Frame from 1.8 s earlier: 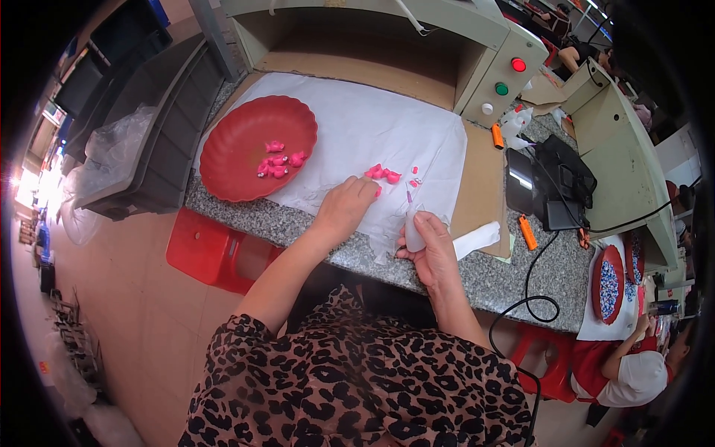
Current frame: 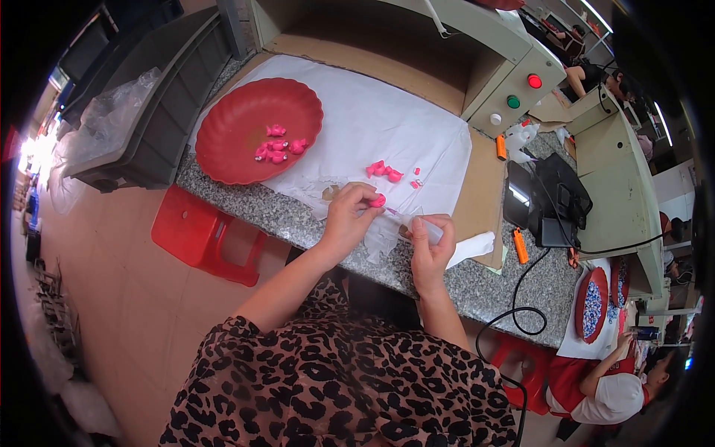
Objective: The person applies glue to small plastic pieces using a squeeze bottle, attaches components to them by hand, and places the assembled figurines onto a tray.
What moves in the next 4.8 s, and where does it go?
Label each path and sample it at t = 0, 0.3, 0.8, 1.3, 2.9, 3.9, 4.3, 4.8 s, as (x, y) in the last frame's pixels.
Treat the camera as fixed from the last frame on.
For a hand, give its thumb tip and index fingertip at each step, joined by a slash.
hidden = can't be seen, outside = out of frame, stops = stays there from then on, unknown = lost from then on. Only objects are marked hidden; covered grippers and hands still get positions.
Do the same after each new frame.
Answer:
right hand: (417, 224)/(424, 224) (421, 222)/(427, 222) (422, 220)/(428, 221) (431, 216)/(435, 217) (428, 217)/(433, 220) (424, 221)/(430, 222) stops

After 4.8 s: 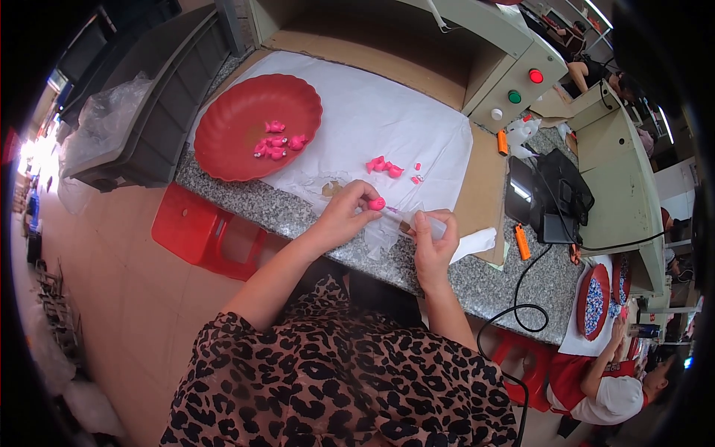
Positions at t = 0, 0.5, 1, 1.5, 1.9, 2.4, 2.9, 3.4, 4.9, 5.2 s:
translucent glue squeeze bottle: (429, 225) (446, 206) (450, 189) (439, 180) (420, 220) (418, 219) (411, 219) (413, 224) (409, 229) (408, 234)
pink plastic figurine: (377, 203) (373, 202) (380, 193) (388, 201) (385, 202) (385, 205) (387, 207) (393, 207) hidden (393, 208)
tiny pink and silver component: (416, 180) (416, 180) (416, 180) (404, 192) (395, 202) (391, 204) (391, 206) hidden hidden hidden
left hand: (378, 216)/(377, 203) (381, 215)/(373, 201) (386, 206)/(378, 198) (384, 201)/(386, 197) (384, 202)/(387, 196) (386, 206)/(388, 200) (386, 207)/(388, 203) (394, 208)/(406, 210) (396, 208)/(404, 217) (390, 209)/(399, 214)
right hand: (420, 218)/(426, 221) (458, 205)/(453, 198) (436, 186)/(436, 180) (419, 183)/(426, 183) (403, 205)/(403, 207) (399, 206)/(400, 206) (400, 203)/(397, 210) (405, 208)/(399, 212) (405, 207)/(397, 218) (410, 204)/(402, 216)

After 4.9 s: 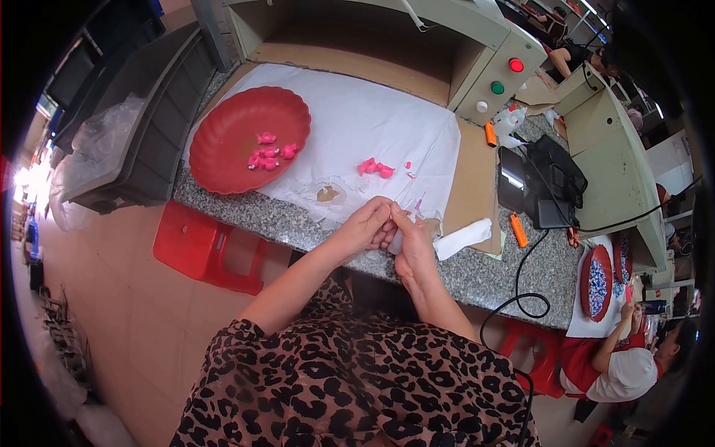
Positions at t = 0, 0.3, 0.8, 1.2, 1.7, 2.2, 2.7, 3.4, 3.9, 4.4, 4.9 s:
translucent glue squeeze bottle: (404, 227) (404, 231) (404, 234) (402, 234) (404, 222) (414, 206) (425, 218) stops
pink plastic figurine: hidden (387, 207) (334, 171) (298, 172) (261, 175) stops
pink plastic figurine: (368, 167) (368, 167) (368, 167) (368, 167) (368, 173) (370, 194) stops
left hand: (390, 207)/(399, 215) (384, 208)/(394, 213) (334, 176)/(338, 173) (282, 149)/(274, 141) (366, 181)/(361, 175) (378, 206)/(378, 191) stops
right hand: (399, 205)/(392, 216) (403, 201)/(396, 214) (398, 207)/(397, 220) (399, 209)/(396, 220) (409, 209)/(403, 206) (422, 201)/(417, 189) (420, 215)/(426, 207) (412, 218)/(421, 212) stops

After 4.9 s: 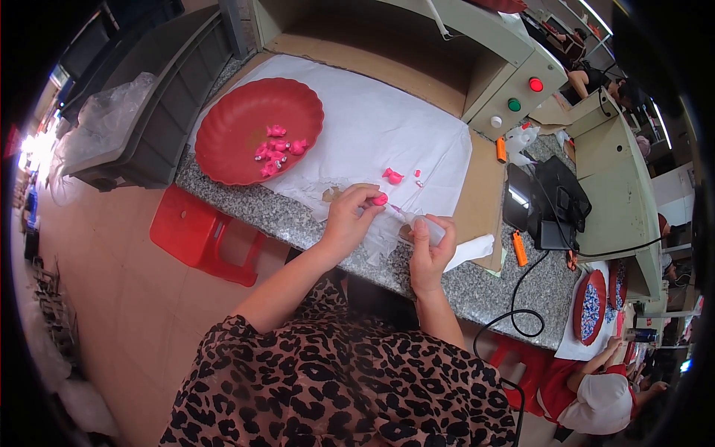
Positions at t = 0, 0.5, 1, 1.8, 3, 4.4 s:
translucent glue squeeze bottle: (429, 230) (430, 229) (443, 222) (433, 221) (431, 225) (440, 174)
right hand: (420, 226)/(427, 223) (420, 224)/(428, 223) (443, 218)/(443, 215) (426, 216)/(429, 215) (422, 219)/(427, 217) (430, 179)/(427, 172)

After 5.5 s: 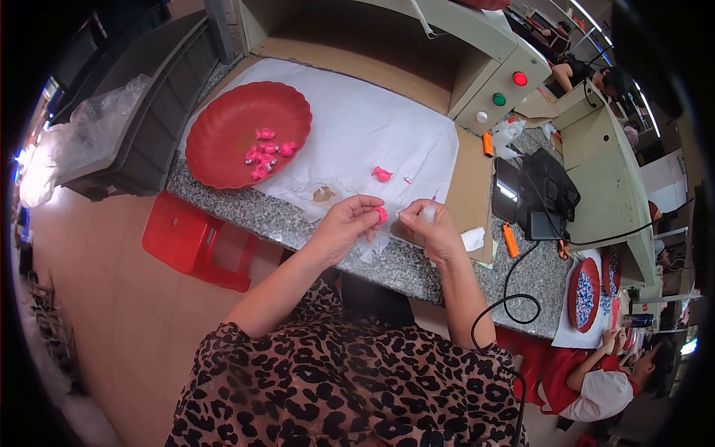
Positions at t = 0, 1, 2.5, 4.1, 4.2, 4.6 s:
translucent glue squeeze bottle: (428, 215) (411, 226) (400, 235) stops
pink plastic figurine: (380, 216) (381, 222) (379, 218) (381, 216) (381, 217) (341, 193)
tiny pink and silver component: (399, 213) (385, 219) hidden hidden hidden hidden
left hand: (377, 215)/(382, 208) (381, 222)/(385, 218) stops
right hand: (405, 215)/(408, 218) (394, 220)/(392, 223) (389, 219)/(381, 224) (392, 211)/(385, 221) stops

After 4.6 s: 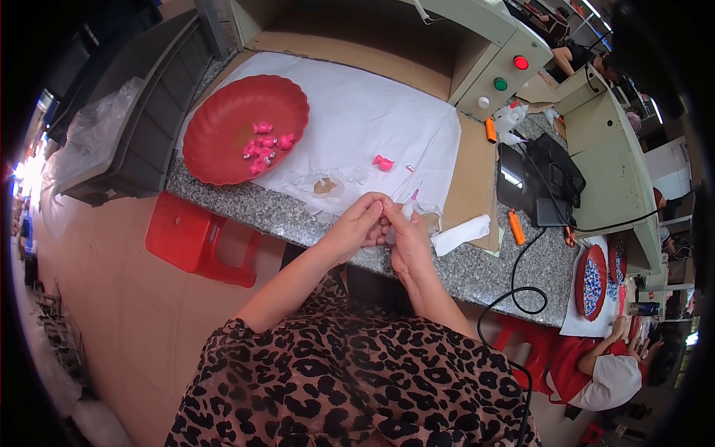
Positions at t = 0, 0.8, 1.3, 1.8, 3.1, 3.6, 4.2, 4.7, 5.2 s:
translucent glue squeeze bottle: (401, 219) (401, 224) (398, 221) (445, 197) (425, 217) stops
pink plastic figurine: (341, 182) (252, 139) (251, 147) stops
pink plastic figurine: (383, 163) (383, 163) (383, 161) (373, 177) (376, 188) stops
left hand: (382, 203)/(393, 207) (253, 140)/(244, 128) (382, 172)/(387, 157) (377, 190)/(378, 178) (378, 197)/(381, 186) stops
right hand: (392, 201)/(386, 210) (398, 198)/(390, 212) (408, 205)/(395, 209) (443, 197)/(445, 185) (413, 216)/(427, 211) (412, 217)/(426, 212) unknown

